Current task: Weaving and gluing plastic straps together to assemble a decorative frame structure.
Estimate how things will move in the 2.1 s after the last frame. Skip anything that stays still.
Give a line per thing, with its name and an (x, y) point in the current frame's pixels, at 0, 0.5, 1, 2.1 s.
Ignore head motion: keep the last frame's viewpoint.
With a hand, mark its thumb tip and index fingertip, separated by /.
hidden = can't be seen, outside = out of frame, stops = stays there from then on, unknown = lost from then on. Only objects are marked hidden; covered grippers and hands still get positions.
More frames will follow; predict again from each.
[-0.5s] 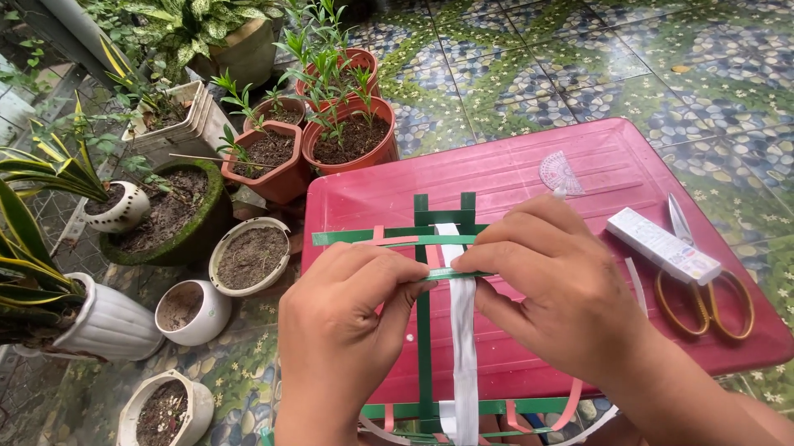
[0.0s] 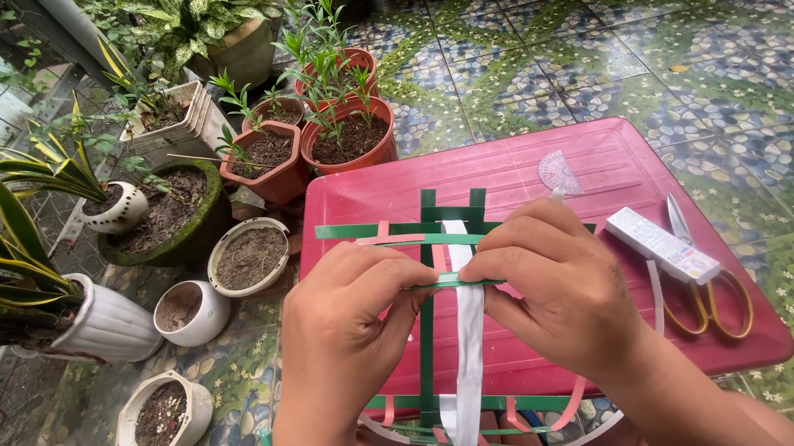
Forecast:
right hand: (460, 274)/(469, 272) (470, 266)/(460, 283) (469, 264)/(461, 278) (470, 252)/(461, 278)

